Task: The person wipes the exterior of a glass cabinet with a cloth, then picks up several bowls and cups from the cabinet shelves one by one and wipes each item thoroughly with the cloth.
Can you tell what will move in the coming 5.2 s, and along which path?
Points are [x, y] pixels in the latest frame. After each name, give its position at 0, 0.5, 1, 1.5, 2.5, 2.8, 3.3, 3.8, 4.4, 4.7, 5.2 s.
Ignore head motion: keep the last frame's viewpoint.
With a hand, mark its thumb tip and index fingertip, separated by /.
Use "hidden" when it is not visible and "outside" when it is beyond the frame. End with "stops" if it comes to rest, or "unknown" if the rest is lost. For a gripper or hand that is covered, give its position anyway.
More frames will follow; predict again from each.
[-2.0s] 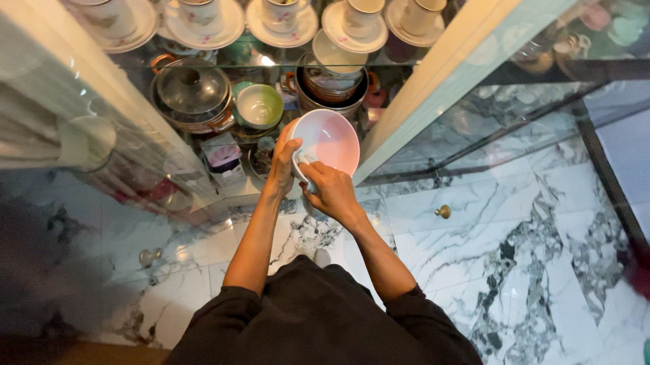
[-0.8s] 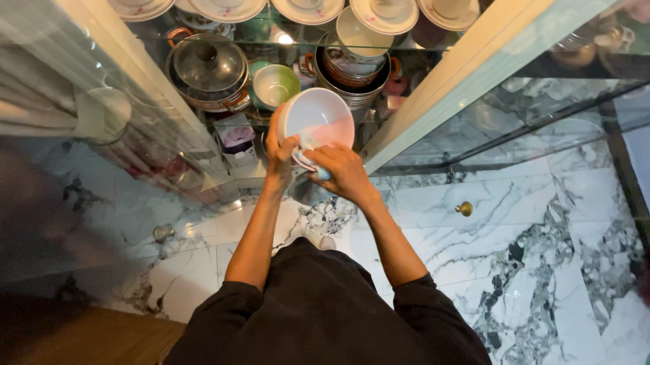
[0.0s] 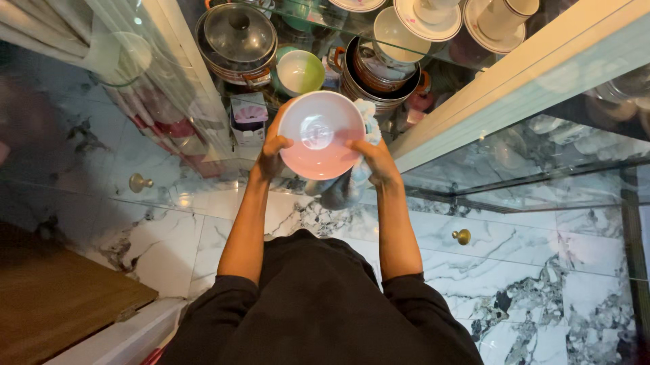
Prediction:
pink bowl: [321, 135] [345, 114] [321, 107] [297, 87] [282, 100] [266, 70] [312, 108] [360, 116] [365, 118] [331, 127] [290, 111]
blue and white cloth: [362, 152] [382, 131] [346, 126] [312, 118] [291, 161] [298, 114] [322, 109] [386, 123] [351, 115] [335, 151] [304, 116]
left hand: [287, 143]/[300, 102] [344, 112]/[344, 103] [307, 101]/[319, 96] [279, 89]/[294, 84] [251, 81]/[266, 87] [239, 69]/[256, 64] [304, 109]/[317, 109] [345, 100]/[356, 109] [343, 123]/[351, 124] [320, 123]/[328, 131] [281, 104]/[296, 105]
right hand: [350, 142]/[348, 123] [368, 136]/[382, 114] [326, 139]/[353, 113] [297, 138]/[313, 104] [323, 84]/[307, 78] [292, 116]/[307, 99] [323, 95]/[333, 82] [376, 139]/[381, 123] [346, 138]/[350, 117] [349, 104]/[351, 95] [303, 93]/[303, 80]

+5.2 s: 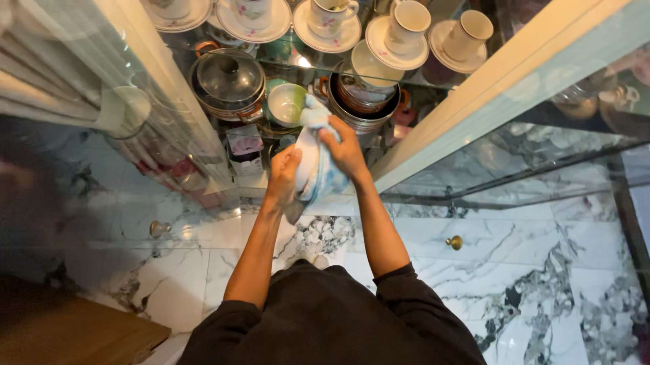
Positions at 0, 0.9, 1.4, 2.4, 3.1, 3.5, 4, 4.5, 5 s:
pink bowl: [308, 154] [312, 133] [332, 139] [323, 99] [317, 86] [314, 89] [314, 86] [309, 82] [300, 82]
blue and white cloth: [321, 157] [360, 167] [348, 145] [331, 115] [328, 104] [325, 109] [326, 106] [323, 100] [357, 120]
left hand: [299, 149]/[312, 148] [316, 121]/[326, 122] [366, 126]/[364, 122] [313, 84]/[306, 76] [306, 64]/[299, 61] [302, 65]/[295, 62] [302, 63]/[297, 63] [304, 66]/[291, 62] [325, 83]/[324, 78]
right hand: [319, 137]/[316, 124] [366, 148]/[368, 117] [363, 145]/[375, 130] [343, 80]/[340, 81] [334, 68]/[333, 74] [330, 73]/[333, 81] [330, 74]/[329, 75] [331, 68]/[331, 69] [376, 95]/[371, 96]

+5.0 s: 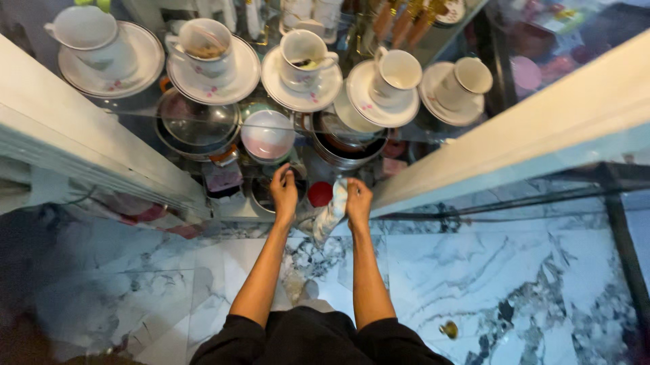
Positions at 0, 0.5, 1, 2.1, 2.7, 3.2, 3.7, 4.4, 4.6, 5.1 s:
blue and white cloth: [330, 212] [376, 224] [362, 193] [307, 162] [285, 156] [280, 153] [281, 153] [287, 157] [301, 168] [355, 177]
white bowl: [355, 112] [355, 112] [355, 112] [303, 114] [274, 110] [269, 106] [270, 100] stops
left hand: [290, 172]/[289, 164] [341, 159]/[347, 150] [328, 145]/[336, 141] [266, 122]/[268, 118] [248, 124]/[254, 125] [249, 119]/[245, 115] [252, 129]/[268, 130] [256, 129]/[263, 129] [269, 136]/[280, 133] [320, 132]/[331, 123]
right hand: [350, 182]/[345, 182] [412, 182]/[410, 174] [395, 148]/[392, 146] [321, 126]/[321, 118] [292, 119]/[294, 120] [296, 123]/[299, 120] [287, 128]/[281, 130] [300, 136]/[292, 131] [319, 151]/[310, 140] [381, 147]/[384, 130]

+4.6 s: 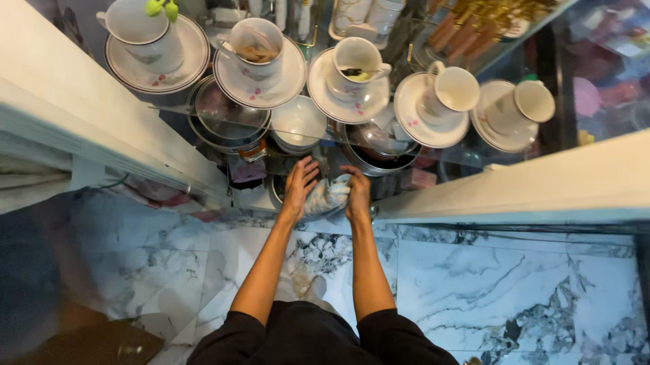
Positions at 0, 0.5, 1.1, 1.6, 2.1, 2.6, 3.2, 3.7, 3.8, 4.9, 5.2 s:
blue and white cloth: [327, 197] [391, 231] [444, 198] [451, 173] [448, 166] [441, 177] [425, 273] [405, 318] [396, 324] [293, 353] [282, 364]
white floral cup: [448, 94] [448, 94] [448, 94] [468, 72] [473, 71] [475, 85] [427, 171] [384, 213] [375, 217] [314, 225] [316, 220]
left hand: [299, 163]/[310, 157] [364, 188]/[374, 173] [445, 121]/[451, 108] [482, 80]/[475, 68] [486, 80]/[483, 70] [479, 105]/[481, 87] [442, 192]/[428, 172] [405, 244]/[400, 248] [388, 246]/[383, 252] [289, 258]/[307, 250] [282, 258]/[299, 248]
right hand: [349, 181]/[341, 168] [426, 203]/[432, 186] [501, 158]/[501, 141] [518, 86]/[523, 89] [513, 85]/[505, 84] [510, 114]/[506, 101] [468, 216]/[464, 198] [424, 258]/[418, 242] [411, 266]/[405, 247] [316, 320]/[338, 298] [298, 336]/[299, 325]

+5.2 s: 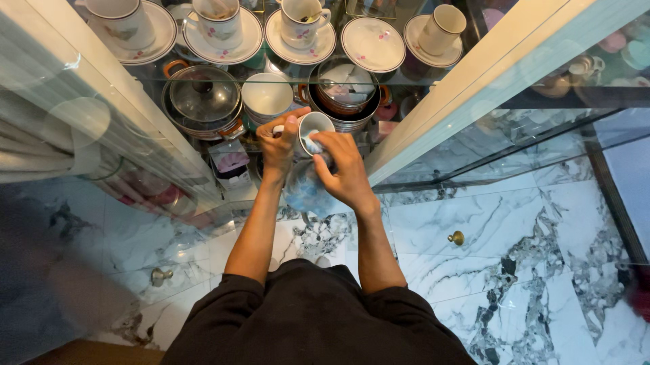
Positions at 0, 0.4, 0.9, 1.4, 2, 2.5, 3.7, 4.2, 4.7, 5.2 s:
blue and white cloth: [310, 180] [319, 161] [325, 124] [324, 115] [346, 120] [342, 163] [337, 189] [338, 125] [331, 181] [335, 193]
white floral cup: [315, 134] [313, 129] [330, 126] [331, 116] [329, 128] [335, 131] [349, 133] [331, 133] [328, 132] [348, 127]
left hand: [292, 119]/[304, 117] [290, 108]/[304, 105] [305, 113]/[318, 109] [307, 109]/[314, 102] [312, 110]/[329, 117] [308, 112]/[328, 112] [335, 117]/[339, 109] [317, 115]/[326, 112] [299, 114]/[320, 107] [325, 114]/[332, 96]
right hand: [318, 157]/[316, 136] [324, 139]/[338, 112] [333, 150]/[328, 126] [324, 142]/[322, 121] [347, 138]/[348, 117] [360, 128]/[369, 107] [341, 133]/[374, 103] [337, 144]/[340, 117] [356, 128]/[356, 105] [374, 128]/[375, 108]

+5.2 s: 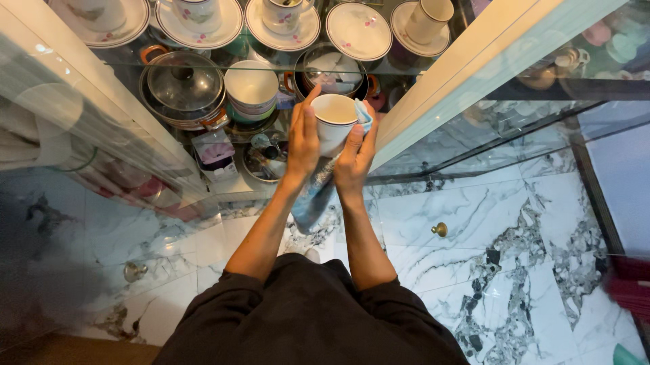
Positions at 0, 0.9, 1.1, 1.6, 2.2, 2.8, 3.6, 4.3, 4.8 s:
blue and white cloth: [319, 191] [329, 188] [331, 188] [345, 123] [332, 165] [356, 111] [337, 187] [302, 192] [303, 209]
white floral cup: [333, 122] [333, 131] [330, 128] [320, 117] [320, 115] [329, 117] [328, 122] [323, 138] [315, 136]
left hand: [309, 108]/[317, 89] [334, 152]/[330, 100] [335, 150]/[315, 100] [297, 106]/[320, 101] [300, 111]/[319, 100] [318, 117]/[314, 94] [330, 143]/[322, 97] [301, 126]/[311, 116] [293, 120]/[302, 118]
right hand: [360, 125]/[361, 103] [364, 119]/[352, 111] [362, 130]/[353, 121] [338, 133]/[351, 109] [341, 123]/[353, 105] [363, 119]/[361, 98] [366, 135]/[353, 115] [302, 161]/[307, 143] [292, 160]/[300, 152]

